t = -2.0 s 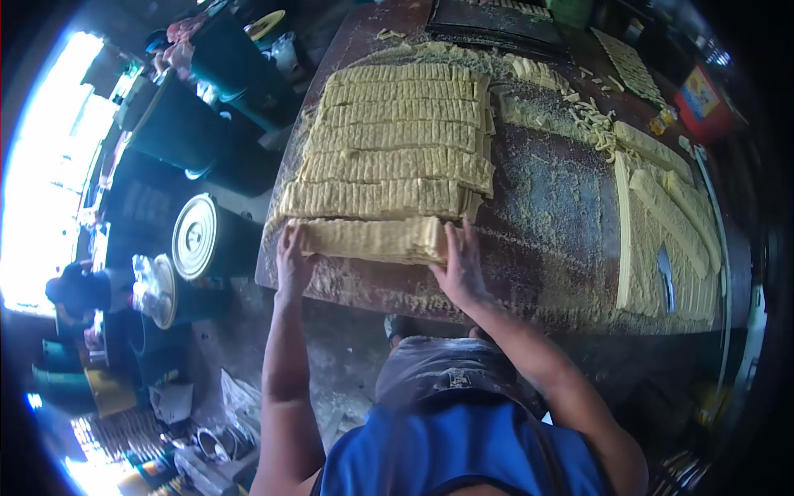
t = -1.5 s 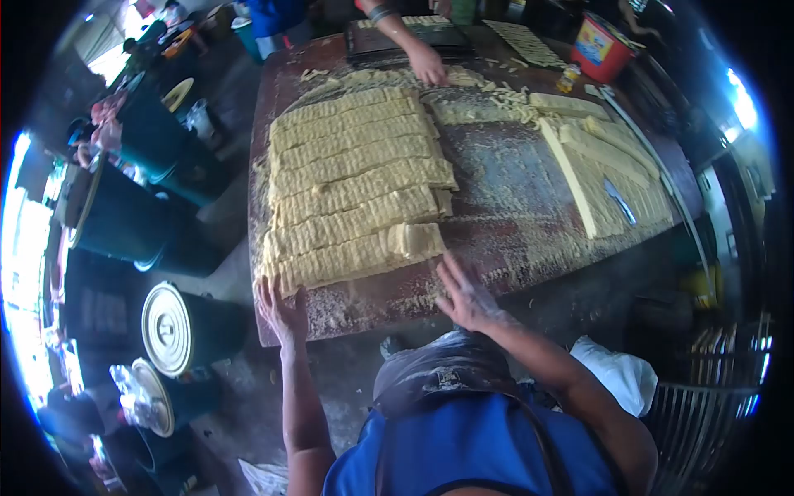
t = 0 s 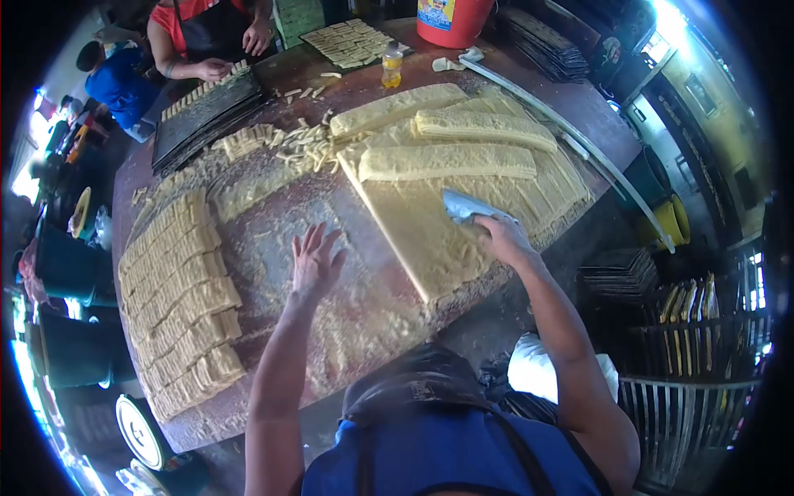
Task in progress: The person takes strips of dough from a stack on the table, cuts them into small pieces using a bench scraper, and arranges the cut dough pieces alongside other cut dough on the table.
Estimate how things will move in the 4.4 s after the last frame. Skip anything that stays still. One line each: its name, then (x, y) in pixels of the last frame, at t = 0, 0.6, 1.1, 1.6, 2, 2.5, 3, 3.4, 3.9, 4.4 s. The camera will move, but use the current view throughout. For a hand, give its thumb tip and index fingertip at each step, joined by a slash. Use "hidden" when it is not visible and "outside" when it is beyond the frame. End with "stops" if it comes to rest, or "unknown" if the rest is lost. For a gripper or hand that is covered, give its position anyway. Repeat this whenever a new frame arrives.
long layered dough strip: (448, 162) (454, 167) (446, 176) (330, 326) (317, 339) (303, 331) (320, 344) (308, 355) (321, 349) (325, 346)
left hand: (343, 254)/(334, 231) (420, 167)/(400, 155) (425, 187)/(402, 189) (291, 366)/(288, 354) (288, 384)/(277, 368) (302, 385)/(263, 356) (278, 404)/(253, 369) (289, 401)/(256, 359) (346, 355)/(331, 310) (400, 323)/(380, 280)
right hand: (482, 234)/(479, 216) (506, 165)/(499, 141) (500, 169)/(491, 152) (375, 295)/(373, 267) (363, 310)/(355, 283) (338, 313)/(292, 303) (353, 340)/(318, 312) (360, 347)/(323, 310) (397, 322)/(366, 291) (475, 231)/(470, 208)

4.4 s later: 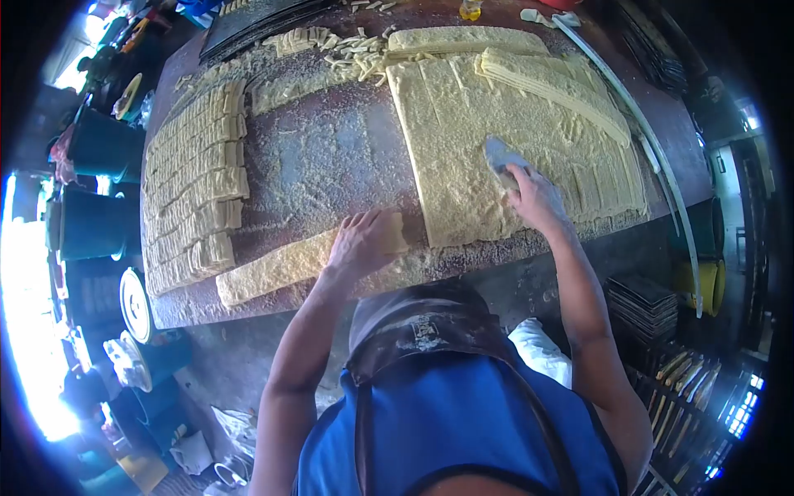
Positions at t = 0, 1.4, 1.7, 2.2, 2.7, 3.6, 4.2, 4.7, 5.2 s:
wide-bladed dough knife: (510, 167) (437, 221) (496, 208) (430, 226) (389, 233) (372, 222) (369, 225) (362, 229) (361, 234)
long layered dough strip: (311, 258) (312, 255) (322, 254) (326, 249) (296, 243) (295, 239) (291, 240) (288, 243) (284, 244)
left hand: (395, 259)/(388, 207) (391, 221)/(386, 213) (404, 208)/(410, 199) (391, 172)/(389, 158) (374, 231)/(376, 222) (360, 233)/(365, 225) (353, 236)/(355, 229) (346, 240)/(350, 231) (338, 243)/(343, 232)
right hand: (510, 190)/(512, 164) (435, 222)/(444, 219) (498, 217)/(507, 207) (436, 237)/(444, 220) (381, 255)/(394, 242) (371, 240)/(380, 232) (367, 245)/(376, 238) (356, 245)/(369, 238) (355, 257)/(366, 250)

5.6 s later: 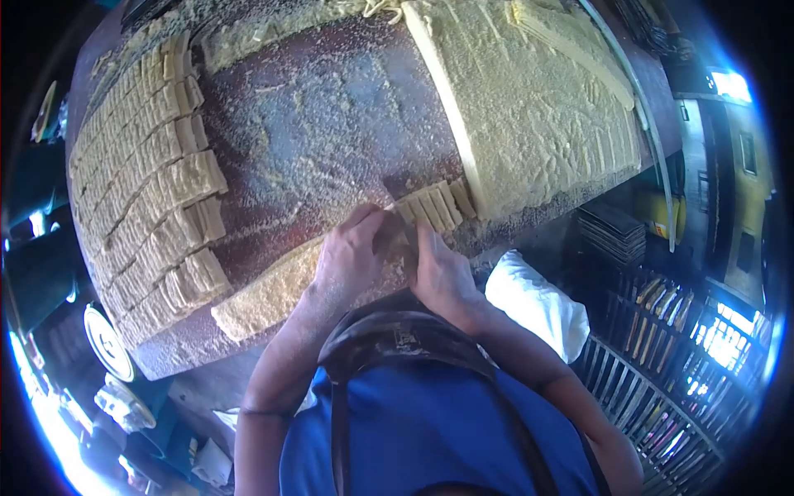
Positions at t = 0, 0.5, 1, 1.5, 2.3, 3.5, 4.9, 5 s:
wide-bladed dough knife: (403, 223) (400, 236) (398, 258) (389, 264) (357, 230) (338, 238) (325, 292) (328, 295)
long layered dough strip: (329, 258) (325, 254) (321, 258) (318, 259) (313, 257) (301, 263) (293, 274) (292, 273)
left hand: (378, 238)/(385, 220) (379, 237)/(383, 223) (366, 245)/(370, 228) (355, 249)/(360, 234) (344, 251)/(347, 238) (325, 264)/(327, 250) (298, 277)/(298, 260) (299, 278)/(299, 262)
right hand: (406, 257)/(419, 226) (400, 262)/(412, 248) (398, 288)/(412, 279) (388, 288)/(408, 277) (361, 262)/(377, 253) (344, 269)/(360, 260) (325, 318)/(345, 301) (326, 324)/(345, 307)

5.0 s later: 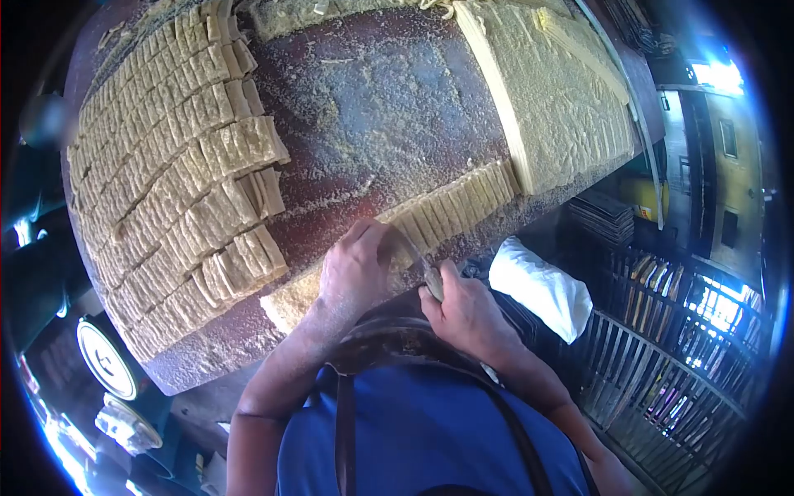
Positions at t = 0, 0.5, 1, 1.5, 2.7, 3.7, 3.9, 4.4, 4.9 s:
wide-bladed dough knife: (422, 263) (408, 268) (398, 256) (387, 247) (370, 276) (327, 260) (389, 254) (553, 117) (558, 122)
long layered dough strip: (392, 239) (388, 240) (382, 241) (378, 242) (378, 248) (381, 247) (390, 246) (419, 231) (429, 220)
short block of dough: hidden hidden hidden hidden hidden hidden hidden (299, 309) (314, 296)
left hand: (384, 250)/(385, 232) (377, 256)/(377, 237) (363, 263)/(362, 242) (354, 260)/(355, 240) (334, 281)/(332, 260) (318, 283)/(319, 271) (324, 287)/(320, 271) (378, 287)/(333, 247) (367, 266)/(347, 217)
right hand: (422, 292)/(438, 273) (409, 299)/(425, 280) (399, 287)/(415, 270) (387, 275)/(401, 255) (369, 310)/(386, 292) (333, 288)/(347, 269) (396, 288)/(411, 280) (545, 140)/(558, 119) (471, 229)/(506, 175)

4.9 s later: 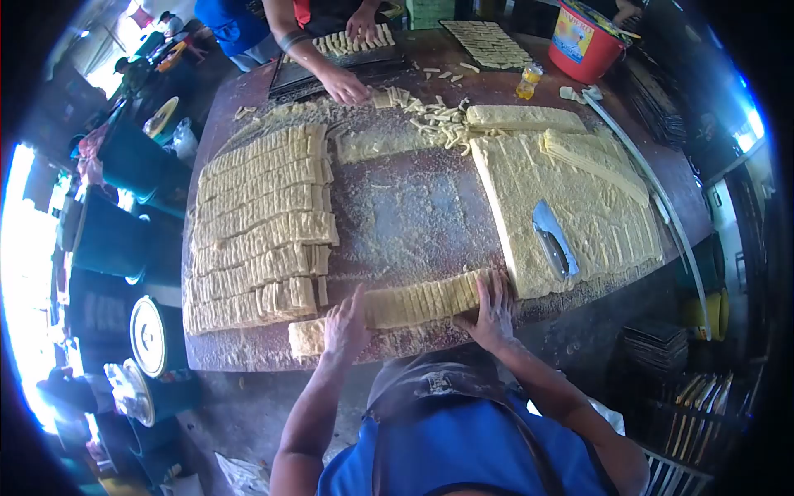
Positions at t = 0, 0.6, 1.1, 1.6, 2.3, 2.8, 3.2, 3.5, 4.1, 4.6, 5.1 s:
wide-bladed dough knife: (553, 238) (553, 238) (553, 238) (553, 238) (553, 238) (553, 238) (553, 238) (553, 238) (515, 248) (470, 288) (467, 283)
long layered dough strip: (419, 303) (399, 168) (391, 146) stops
short block of dough: (315, 337) (315, 337) (315, 337) (315, 337) (315, 337) (315, 337) (321, 332) (346, 322) (448, 288) stops
bunch of small dough pieces: (438, 124) (438, 124) (438, 124) (431, 115) (425, 103) (437, 105) stops
left hand: (369, 326)/(360, 285) (360, 189)/(351, 157) (343, 168)/(342, 139) (373, 189)/(367, 156) (387, 210)/(375, 185) (351, 233)/(345, 215) (341, 352)/(339, 309) (365, 339)/(362, 298) (455, 295)/(451, 263) (450, 286)/(453, 274) (443, 285)/(449, 269)
right hand: (455, 317)/(483, 273) (417, 180)/(441, 146) (423, 157)/(431, 129) (444, 106)/(431, 103) (433, 109)/(427, 110) (458, 114)/(452, 102) (508, 264)/(508, 250) (529, 285)/(533, 268) (517, 266)/(523, 244) (470, 307)/(483, 294) (464, 299)/(476, 291)

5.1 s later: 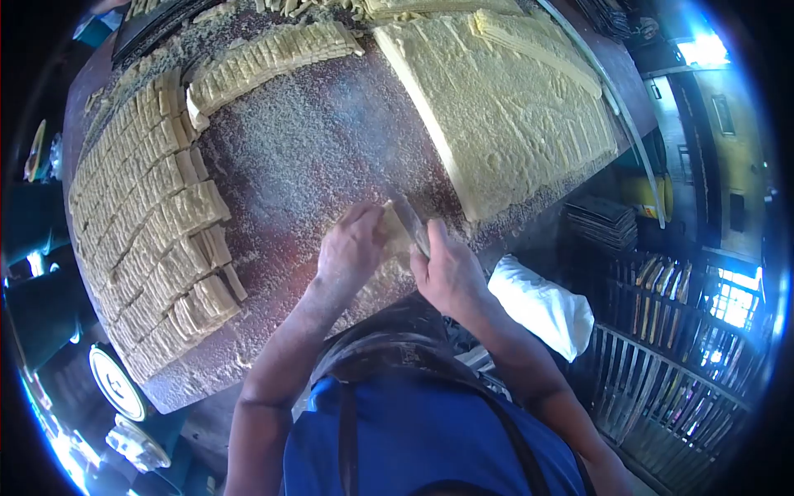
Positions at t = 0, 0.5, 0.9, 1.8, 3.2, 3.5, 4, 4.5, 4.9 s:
wide-bladed dough knife: (413, 227) (380, 211) (372, 242) (350, 249) (288, 252) (303, 286) (296, 256) (275, 304) (276, 308)
short block of dough: (387, 231) (383, 226) (380, 229) (371, 235) (365, 234) (364, 239) (366, 236) (361, 242) (360, 247)
left hand: (379, 234)/(381, 211) (369, 239)/(374, 225) (364, 239)/(366, 225) (352, 246)/(352, 226) (336, 253)/(338, 239) (334, 254)/(333, 237) (329, 256)/(329, 241) (321, 256)/(322, 238) (315, 261)/(316, 245)
right hand: (415, 252)/(427, 237) (394, 244)/(403, 228) (396, 271)/(408, 251) (378, 257)/(392, 237) (357, 290)/(371, 270) (358, 286)/(376, 271) (341, 266)/(356, 251) (340, 296)/(356, 283) (336, 288)/(356, 272)

